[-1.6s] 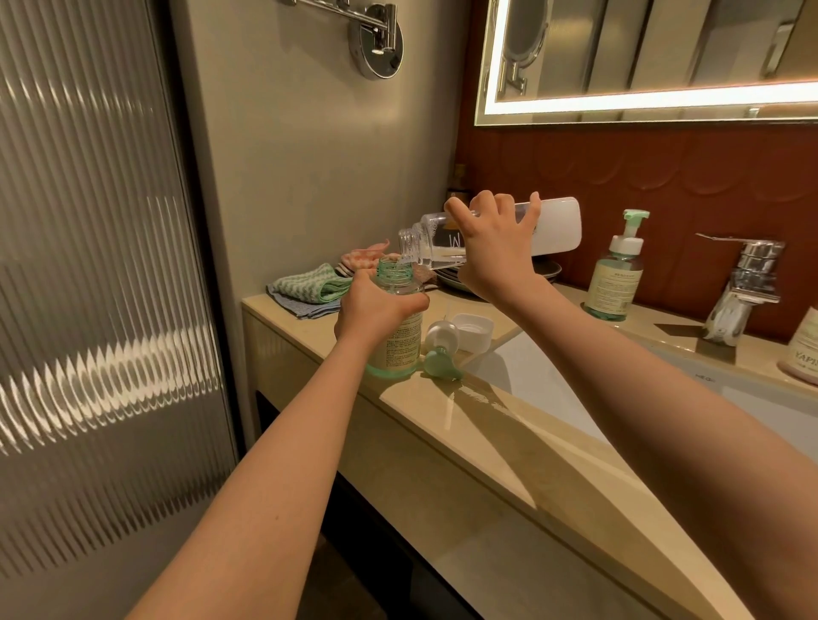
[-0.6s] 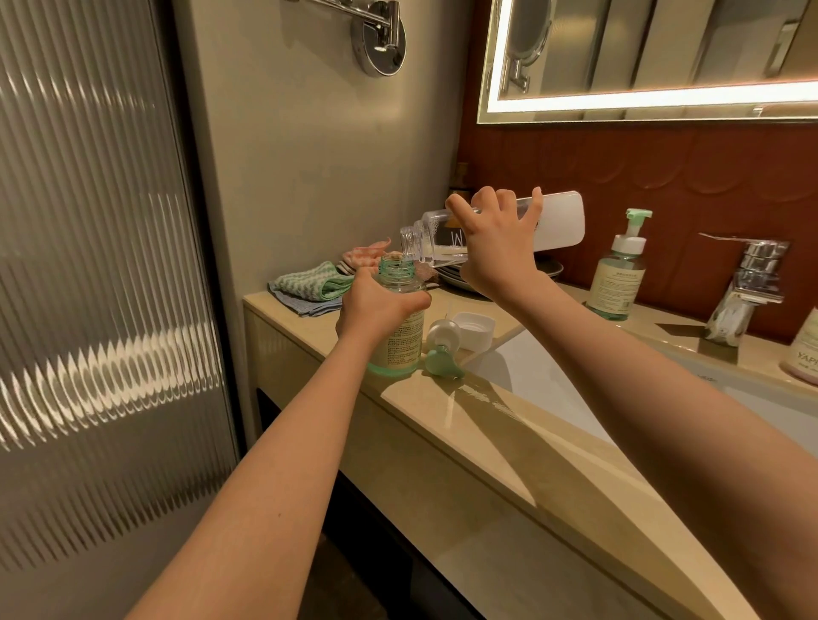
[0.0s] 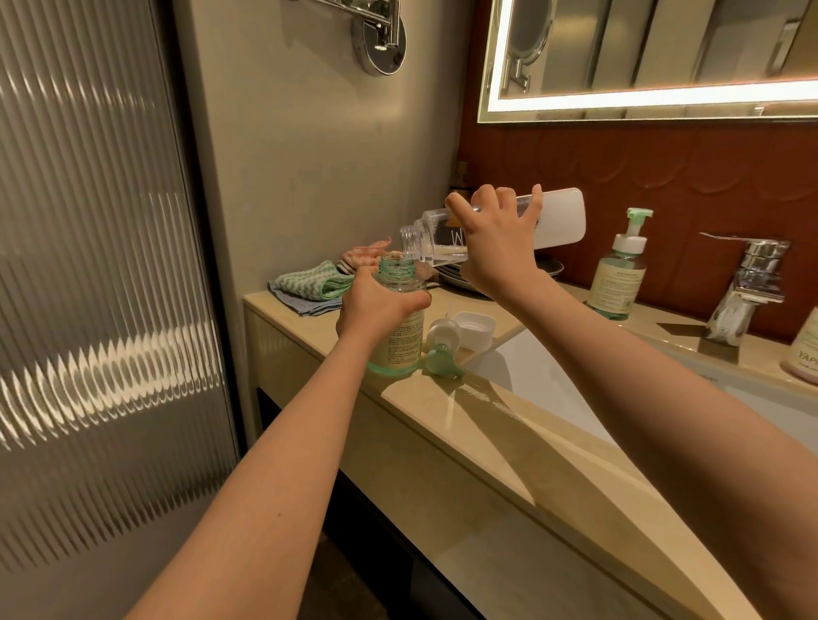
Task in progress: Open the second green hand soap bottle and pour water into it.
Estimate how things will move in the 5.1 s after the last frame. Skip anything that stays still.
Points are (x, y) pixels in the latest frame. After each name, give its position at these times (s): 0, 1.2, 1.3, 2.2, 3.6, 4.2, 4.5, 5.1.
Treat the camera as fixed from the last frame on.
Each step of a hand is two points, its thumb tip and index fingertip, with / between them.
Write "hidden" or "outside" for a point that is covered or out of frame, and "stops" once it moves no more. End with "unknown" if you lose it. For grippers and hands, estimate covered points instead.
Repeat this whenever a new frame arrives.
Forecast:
clear plastic water bottle: (498, 228) (499, 227) (500, 226) (498, 224) (497, 220) (497, 217) (496, 216) (495, 209)
right hand: (477, 243)/(451, 194) (478, 242)/(452, 193) (478, 242)/(451, 192) (477, 240)/(448, 188) (477, 238)/(446, 188) (475, 236)/(444, 185) (475, 234)/(443, 185) (468, 231)/(438, 182)

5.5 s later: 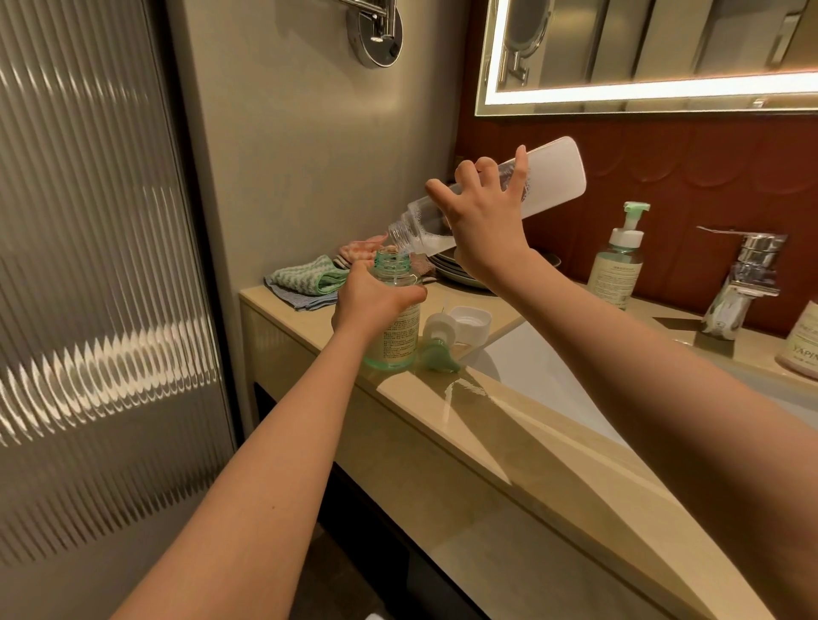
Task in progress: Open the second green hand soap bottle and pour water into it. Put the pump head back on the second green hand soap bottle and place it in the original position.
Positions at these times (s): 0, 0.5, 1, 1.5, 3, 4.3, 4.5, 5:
clear plastic water bottle: (489, 201) (491, 195) (489, 192) (490, 194) (508, 245) (490, 248) stops
right hand: (461, 219)/(433, 175) (460, 220)/(429, 174) (456, 213)/(427, 174) (457, 218)/(429, 176) (494, 258)/(521, 226) (463, 293)/(436, 272) (439, 333)/(403, 310) (451, 347)/(429, 297)

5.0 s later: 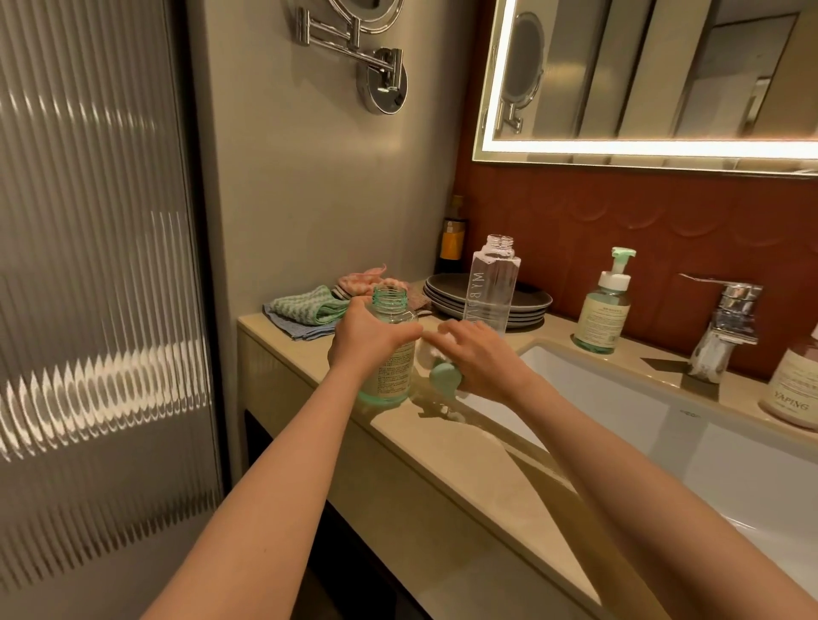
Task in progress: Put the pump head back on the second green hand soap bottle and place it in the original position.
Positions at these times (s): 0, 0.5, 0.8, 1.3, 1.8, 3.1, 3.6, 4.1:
green and white pump head: (441, 371) (469, 218) (461, 183) (395, 254) (393, 267) stops
right hand: (445, 382)/(425, 332) (440, 212)/(460, 222) (430, 181)/(451, 184) (378, 271)/(399, 282) (367, 288)/(413, 300) (384, 306)/(393, 272) (377, 298)/(395, 276) (360, 288)/(400, 280)

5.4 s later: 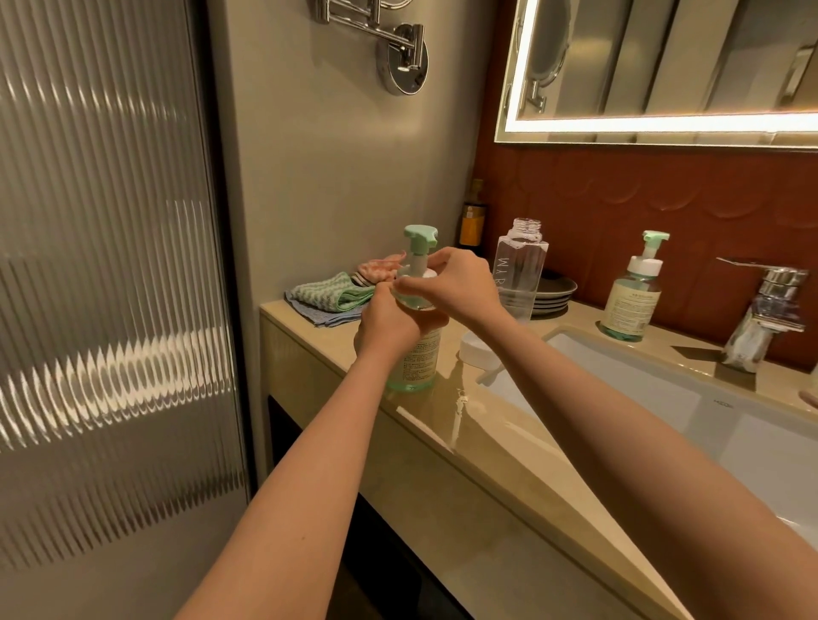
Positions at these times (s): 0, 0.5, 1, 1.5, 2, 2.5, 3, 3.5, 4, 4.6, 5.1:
green hand soap bottle: (415, 345) (413, 345) (415, 347) (432, 331) (587, 310) (678, 286) (686, 300) (671, 311) (668, 310) (681, 305) (681, 305)
green and white pump head: (418, 256) (416, 254) (415, 254) (442, 231) (595, 202) (695, 208) (697, 247) (690, 259) (687, 259) (694, 255) (694, 255)
left hand: (443, 311)/(404, 288) (438, 308)/(400, 281) (420, 303)/(392, 285) (475, 302)/(408, 251) (602, 272)/(555, 234) (719, 263)/(667, 234) (672, 296)/(653, 264) (642, 318)/(645, 276) (636, 320)/(637, 278) (593, 309)/(594, 288) (489, 321)/(497, 304)
right hand: (393, 275)/(417, 266) (387, 280)/(407, 274) (389, 277)/(403, 273) (406, 256)/(421, 255) (548, 216)/(574, 197) (643, 314)/(678, 279) (651, 308)/(703, 301) (637, 316)/(683, 312) (636, 316)/(691, 312) (600, 315)/(620, 287) (494, 355)/(509, 329)

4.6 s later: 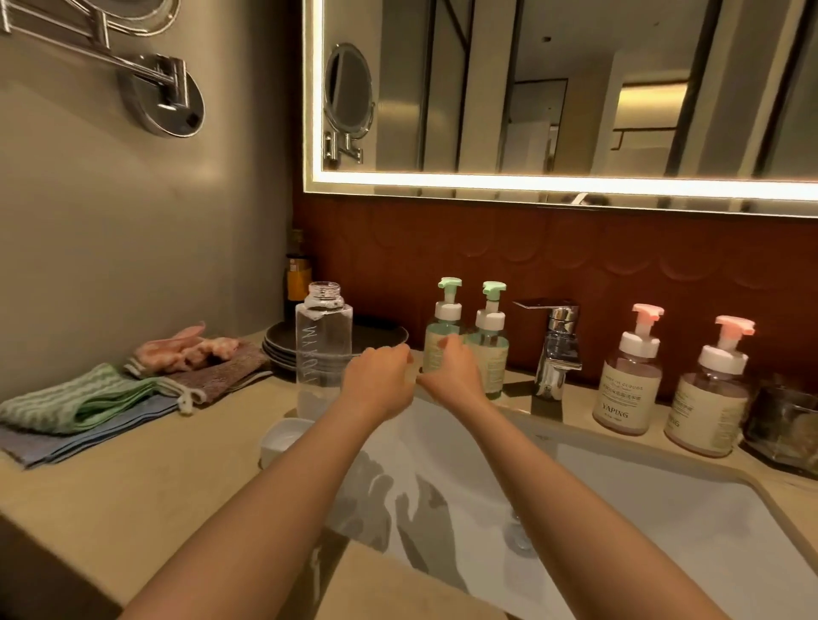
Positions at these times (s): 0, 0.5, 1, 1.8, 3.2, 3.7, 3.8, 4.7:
clear plastic water bottle: (323, 352) (323, 352) (323, 352) (322, 361) (225, 424) (228, 423) (225, 425) (233, 422)
white square bottle cap: (282, 441) (282, 441) (300, 461) (378, 321) (218, 308) stops
left hand: (410, 373)/(410, 348) (289, 414)/(302, 386) (294, 438)/(284, 395) (324, 347)/(287, 305) (264, 391)/(232, 340) (257, 391)/(239, 352) (258, 393)/(243, 357) (269, 394)/(248, 365)
right hand: (420, 375)/(436, 341) (302, 455)/(324, 411) (287, 449)/(312, 434) (358, 321)/(399, 294) (201, 324)/(178, 275) (206, 329)/(170, 285) (183, 334)/(177, 284) (192, 325)/(169, 297)

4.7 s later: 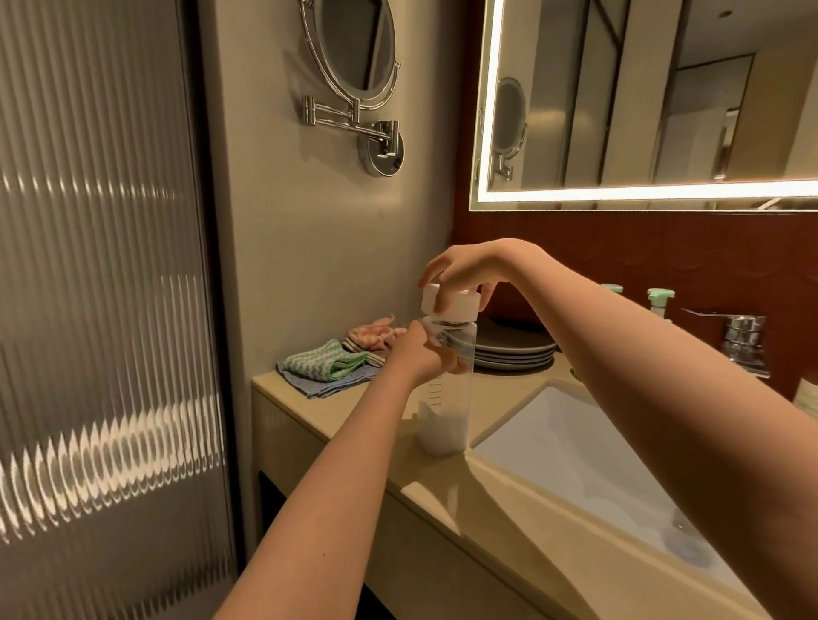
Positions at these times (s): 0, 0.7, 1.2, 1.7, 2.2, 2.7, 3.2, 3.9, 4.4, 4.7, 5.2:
left hand: (470, 365)/(449, 344) (467, 360)/(457, 342) (465, 360)/(457, 338) (466, 356)/(451, 334) (458, 352)/(445, 336) (459, 360)/(447, 337) (466, 369)/(458, 336) (476, 290)/(471, 282) (481, 291)/(459, 268) (468, 302)/(470, 292) (482, 310)/(476, 287)
right hand: (436, 308)/(415, 290) (451, 303)/(415, 294) (444, 302)/(417, 288) (403, 295)/(435, 279) (439, 300)/(432, 283) (445, 287)/(447, 300) (445, 299)/(467, 275) (417, 352)/(459, 333) (420, 357)/(457, 334) (422, 358)/(455, 336) (427, 364)/(450, 337)

